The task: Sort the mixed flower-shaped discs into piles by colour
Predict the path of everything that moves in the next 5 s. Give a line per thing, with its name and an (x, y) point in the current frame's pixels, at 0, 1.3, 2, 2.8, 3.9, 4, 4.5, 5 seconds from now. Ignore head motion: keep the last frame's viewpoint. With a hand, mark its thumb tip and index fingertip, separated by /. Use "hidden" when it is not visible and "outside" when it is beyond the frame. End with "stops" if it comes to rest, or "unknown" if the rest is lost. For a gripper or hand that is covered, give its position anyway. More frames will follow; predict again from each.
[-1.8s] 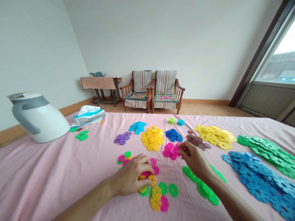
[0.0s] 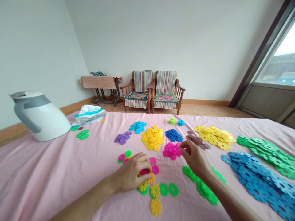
left hand: (152, 175)/(152, 175) (145, 161)/(148, 165) (146, 160)/(148, 164) (133, 144)/(134, 145) stops
right hand: (180, 149)/(180, 150) (157, 164)/(154, 166) (180, 145)/(177, 143) (168, 155)/(167, 156) (200, 161)/(204, 168) (198, 159)/(201, 166) (170, 193)/(164, 187) (193, 164)/(193, 168)

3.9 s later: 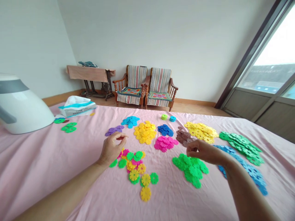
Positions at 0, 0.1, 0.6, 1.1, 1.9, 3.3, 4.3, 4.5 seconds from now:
yellow flower disc: (146, 180) (146, 180) (146, 180) (146, 180) (149, 177) (158, 166) stops
right hand: (187, 153)/(190, 158) (186, 151)/(188, 156) (159, 181)/(154, 176) (181, 155)/(181, 158) (153, 184)/(144, 181) (167, 151)/(165, 155) (139, 182)/(135, 177) (136, 181)/(135, 181)

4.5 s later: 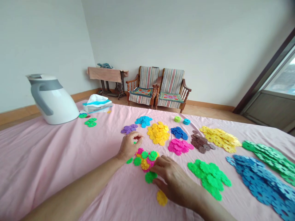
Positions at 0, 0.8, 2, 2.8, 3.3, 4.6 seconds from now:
left hand: (141, 138)/(144, 139) (142, 138)/(144, 139) (142, 138)/(144, 139) (155, 160)/(159, 155) (151, 153)/(156, 156) (145, 147)/(151, 149)
right hand: (153, 180)/(151, 180) (197, 155)/(192, 158) (159, 174)/(155, 178) (178, 160)/(178, 167) (163, 162)/(158, 156) (195, 161)/(196, 167)

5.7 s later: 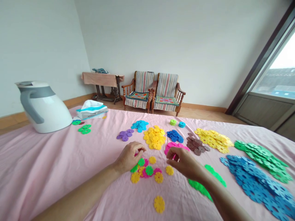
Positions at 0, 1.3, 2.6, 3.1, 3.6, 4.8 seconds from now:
right hand: (170, 161)/(169, 160) (166, 181)/(163, 177) (167, 211)/(166, 201) (161, 168)/(161, 167) (164, 169)/(163, 169) (155, 176)/(154, 173)

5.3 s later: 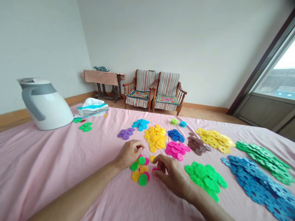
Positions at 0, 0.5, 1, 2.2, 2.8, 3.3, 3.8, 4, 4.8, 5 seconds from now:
pink flower disc: hidden hidden hidden hidden (137, 152) (149, 157) hidden hidden hidden hidden
pink flower disc: hidden hidden hidden hidden hidden hidden hidden (133, 159) (138, 150) (148, 153)
left hand: (140, 149)/(145, 150) (140, 149)/(145, 151) (141, 149)/(145, 151) (137, 152)/(143, 152) (137, 155)/(139, 154) (148, 155)/(148, 156) (144, 149)/(144, 151) (140, 147)/(140, 149) (138, 151)/(139, 154) (146, 154)/(146, 155)
right hand: (157, 170)/(154, 166) (176, 148)/(174, 150) (150, 179)/(140, 177) (175, 150)/(172, 150) (169, 155)/(166, 157) (157, 164)/(155, 161) (174, 150)/(174, 154) (180, 149)/(179, 151) (172, 152)/(170, 155) (165, 158)/(162, 157)

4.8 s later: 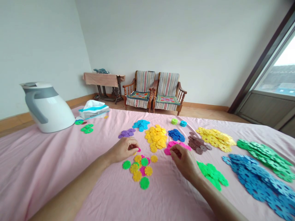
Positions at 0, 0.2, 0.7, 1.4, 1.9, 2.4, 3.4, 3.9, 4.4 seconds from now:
pink flower disc: (139, 150) (148, 153) (161, 152) hidden hidden hidden hidden hidden hidden
yellow flower disc: (154, 158) (154, 158) (154, 158) (154, 158) (155, 163) (155, 166) (155, 166) hidden hidden
green flower disc: (145, 161) (145, 161) (145, 161) (145, 161) (144, 162) (148, 156) hidden hidden hidden
left hand: (139, 151)/(140, 154) (147, 154)/(147, 155) (150, 154)/(150, 155) (136, 138)/(137, 139) (147, 169)/(149, 162) (149, 155)/(150, 158) (142, 143)/(142, 147) (137, 138)/(137, 142) (137, 138)/(136, 141)
right hand: (172, 151)/(170, 155) (165, 157)/(163, 157) (164, 155)/(164, 157) (169, 155)/(164, 152) (159, 166)/(153, 166) (160, 163)/(156, 160) (193, 153)/(194, 158) (147, 188)/(144, 185) (154, 180)/(151, 178)

